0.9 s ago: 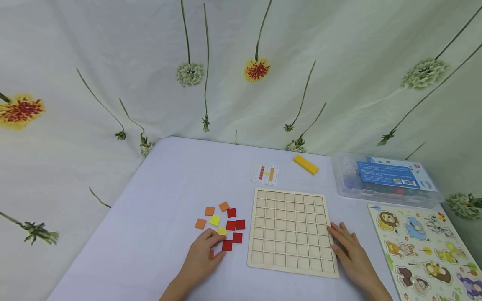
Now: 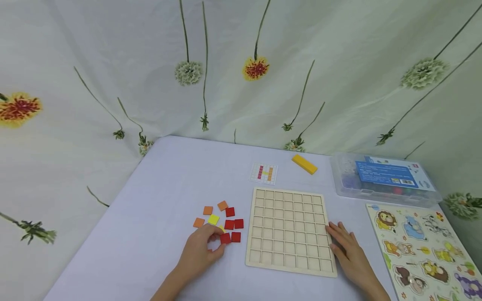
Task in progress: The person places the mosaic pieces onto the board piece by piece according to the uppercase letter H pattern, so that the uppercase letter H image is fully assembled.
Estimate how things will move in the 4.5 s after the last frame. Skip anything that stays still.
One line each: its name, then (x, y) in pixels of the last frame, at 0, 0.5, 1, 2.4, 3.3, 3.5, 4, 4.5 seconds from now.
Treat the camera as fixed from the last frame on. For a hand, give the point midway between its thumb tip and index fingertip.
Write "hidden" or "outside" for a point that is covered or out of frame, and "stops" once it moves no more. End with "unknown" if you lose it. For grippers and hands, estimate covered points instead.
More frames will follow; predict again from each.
red square tile: (225, 238) (258, 207) (277, 196) (278, 203) stops
left hand: (216, 240) (247, 209) (266, 196) (267, 202) (264, 198) (255, 193) (229, 216) (227, 230)

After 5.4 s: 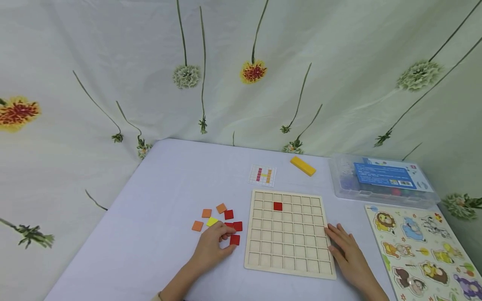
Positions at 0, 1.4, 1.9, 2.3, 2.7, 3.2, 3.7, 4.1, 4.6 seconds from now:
red square tile: (235, 240) (248, 223) (272, 211) (275, 210) (277, 212) stops
left hand: (226, 239) (241, 224) (263, 211) (267, 210) (269, 212) (269, 213) (269, 214) (269, 213) (239, 200)

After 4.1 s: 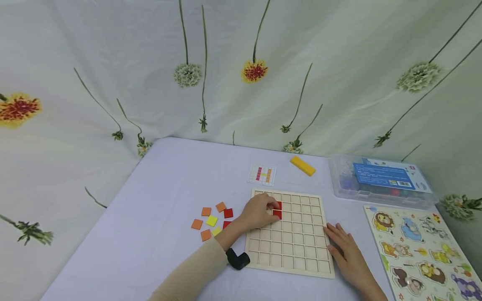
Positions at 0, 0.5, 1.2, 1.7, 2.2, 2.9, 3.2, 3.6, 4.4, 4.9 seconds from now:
red square tile: (226, 224) (226, 224) (226, 224) (226, 224) (227, 226) (229, 225) (228, 218) (252, 208) (276, 220) (276, 222)
left hand: (269, 212) (239, 199) (219, 222) (218, 225) (219, 226) (219, 225) (220, 219) (243, 210) (268, 221) (268, 224)

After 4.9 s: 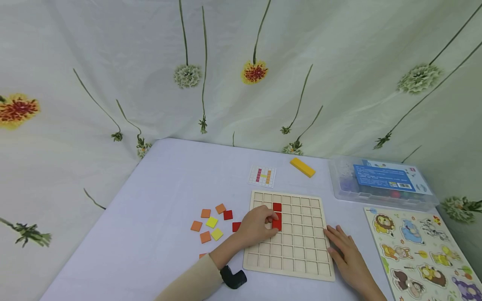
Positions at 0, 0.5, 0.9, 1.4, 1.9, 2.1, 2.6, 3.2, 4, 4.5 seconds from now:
red square tile: (236, 227) (236, 227) (236, 227) (236, 227) (236, 227) (236, 227) (236, 227) (237, 226) (242, 223) (264, 223)
left hand: (268, 226) (268, 226) (267, 225) (233, 216) (230, 222) (229, 223) (229, 226) (228, 227) (233, 223) (256, 223)

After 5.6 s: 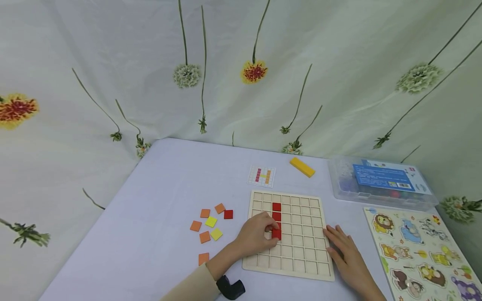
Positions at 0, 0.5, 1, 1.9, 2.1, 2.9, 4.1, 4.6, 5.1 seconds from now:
red square tile: (228, 214) (228, 214) (228, 214) (228, 214) (228, 214) (228, 214) (235, 206) (268, 229) (275, 245)
left hand: (268, 234) (268, 237) (269, 236) (221, 210) (220, 212) (220, 215) (227, 207) (259, 230) (266, 245)

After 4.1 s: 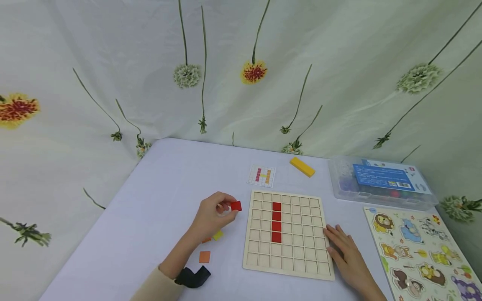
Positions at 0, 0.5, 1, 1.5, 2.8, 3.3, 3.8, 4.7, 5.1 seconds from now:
red square tile: (236, 206) (269, 229) (276, 245) (276, 249) stops
yellow square tile: (211, 221) (211, 221) (211, 221) (211, 221) (211, 221) (211, 221) (212, 221) (210, 214) (231, 205)
left hand: (227, 207) (260, 230) (267, 245) (267, 248) (198, 214) (201, 219) (202, 221) (201, 215) (222, 208)

